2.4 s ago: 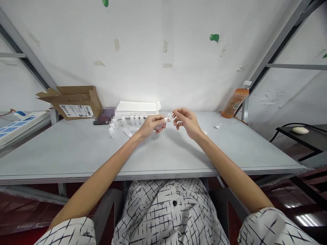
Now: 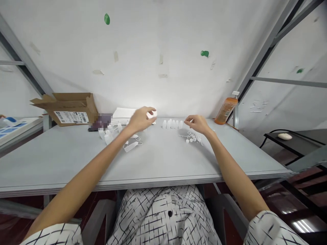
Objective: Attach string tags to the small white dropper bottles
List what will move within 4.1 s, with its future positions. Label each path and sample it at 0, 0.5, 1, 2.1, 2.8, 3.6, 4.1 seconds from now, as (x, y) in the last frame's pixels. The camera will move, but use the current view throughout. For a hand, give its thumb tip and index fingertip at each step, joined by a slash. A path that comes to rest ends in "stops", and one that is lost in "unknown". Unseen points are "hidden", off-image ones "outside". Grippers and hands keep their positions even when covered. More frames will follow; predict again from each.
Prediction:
small translucent white dropper bottle: (165, 125) (165, 124) (163, 122) (155, 131) (156, 130) (158, 131) (159, 132)
white dropper cap with string tag: hidden (189, 132) (188, 124) (172, 127) (165, 131) stops
left hand: (155, 118)/(155, 111) (166, 129)/(164, 124) (165, 125)/(162, 124) (156, 132)/(158, 130) (157, 134)/(159, 132) (164, 135)/(160, 133) (165, 134)/(160, 134)
right hand: (187, 121)/(186, 124) (191, 133)/(191, 134) (188, 124)/(189, 126) (170, 124)/(172, 127) (165, 129)/(167, 132) stops

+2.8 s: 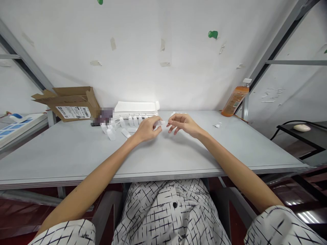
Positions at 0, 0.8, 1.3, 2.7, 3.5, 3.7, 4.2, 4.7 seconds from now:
small translucent white dropper bottle: (159, 124) (161, 124) (162, 125) (157, 120) (156, 122) (155, 121) (153, 120) (156, 122)
left hand: (160, 128)/(161, 125) (167, 129)/(163, 126) (169, 127)/(163, 127) (163, 122)/(160, 124) (170, 126)/(162, 130) (169, 126)/(163, 128) (166, 123)/(161, 124) (169, 128)/(163, 129)
right hand: (168, 122)/(170, 125) (168, 124)/(168, 125) (167, 124)/(168, 126) (170, 122)/(171, 122) (164, 131)/(167, 126) (164, 132)/(166, 126) (166, 127)/(168, 127) (167, 128)/(171, 131)

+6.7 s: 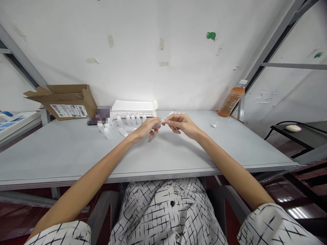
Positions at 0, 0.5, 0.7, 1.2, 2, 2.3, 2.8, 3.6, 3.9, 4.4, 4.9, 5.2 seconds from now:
left hand: (163, 120)/(162, 126) (165, 120)/(162, 128) (165, 121)/(161, 129) (163, 122)/(159, 128) (164, 123)/(161, 128) (164, 123)/(163, 129) (165, 123)/(162, 128) (163, 121)/(163, 128) (168, 122)/(164, 125) (168, 124)/(165, 115) (168, 121)/(165, 119) (168, 122)/(165, 119)
right hand: (166, 122)/(166, 124) (164, 124)/(167, 128) (164, 125)/(168, 129) (164, 126)/(168, 130) (162, 126)/(167, 131) (162, 125)/(166, 131) (162, 126)/(168, 131) (164, 126)/(169, 130) (167, 121)/(168, 118) (169, 119)/(166, 120) stops

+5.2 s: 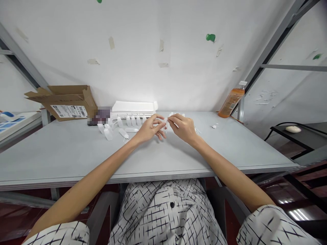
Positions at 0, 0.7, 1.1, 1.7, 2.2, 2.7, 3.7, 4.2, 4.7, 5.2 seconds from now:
small translucent white dropper bottle: (163, 124) (162, 126) (162, 129) (160, 128) (161, 123) (158, 124) (156, 125) (155, 124) (161, 122) (161, 124)
white dropper cap with string tag: (167, 120) (166, 123) (165, 127) (164, 126) (165, 120) (162, 120) (160, 123) (160, 120) (165, 119) (165, 121)
left hand: (168, 123)/(164, 120) (170, 128)/(162, 123) (170, 129)/(161, 125) (166, 124)/(157, 125) (164, 120)/(166, 118) (165, 117)/(161, 121) (162, 120)/(157, 122) (161, 118)/(159, 119) (168, 122)/(165, 118) (169, 125)/(161, 121)
right hand: (170, 119)/(167, 122) (170, 123)/(168, 127) (169, 125)/(167, 131) (169, 127)/(167, 132) (170, 120)/(167, 122) (162, 123)/(162, 120) (164, 126)/(161, 126) (164, 123)/(162, 124) (169, 119)/(167, 122) (169, 120)/(167, 124)

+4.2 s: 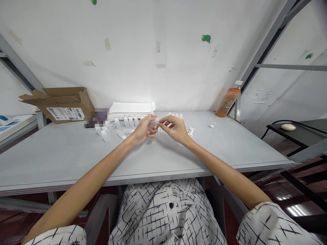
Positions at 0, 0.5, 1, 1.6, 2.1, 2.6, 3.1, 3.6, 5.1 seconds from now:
small translucent white dropper bottle: (153, 125) (159, 122) (159, 125) (157, 127) (157, 129) (156, 125) (156, 123) (153, 126) (154, 126)
left hand: (159, 119)/(157, 120) (166, 122)/(162, 119) (167, 126)/(159, 122) (167, 127)/(160, 122) (163, 130)/(159, 124) (165, 125)/(157, 120) (157, 120)/(157, 116) (161, 119)/(155, 121) (159, 122)/(157, 120)

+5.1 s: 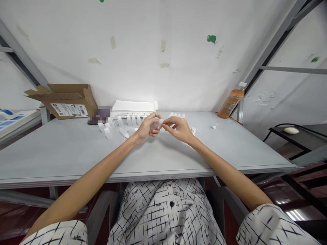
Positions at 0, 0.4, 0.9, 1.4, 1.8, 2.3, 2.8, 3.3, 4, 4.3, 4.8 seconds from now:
left hand: (162, 120)/(160, 119) (164, 121)/(163, 118) (166, 121)/(164, 118) (162, 121)/(163, 118) (165, 123)/(164, 120) (168, 125)/(163, 122) (168, 124)/(163, 126) (161, 122)/(162, 122) (161, 125)/(164, 122) stops
right hand: (164, 125)/(162, 127) (166, 121)/(165, 123) (168, 121)/(166, 123) (162, 124)/(162, 122) (167, 124)/(165, 124) (169, 121)/(169, 122) (166, 124)/(164, 125) (168, 122)/(168, 125) (165, 124)/(162, 126) (162, 126)/(160, 127) (161, 128)/(159, 127)

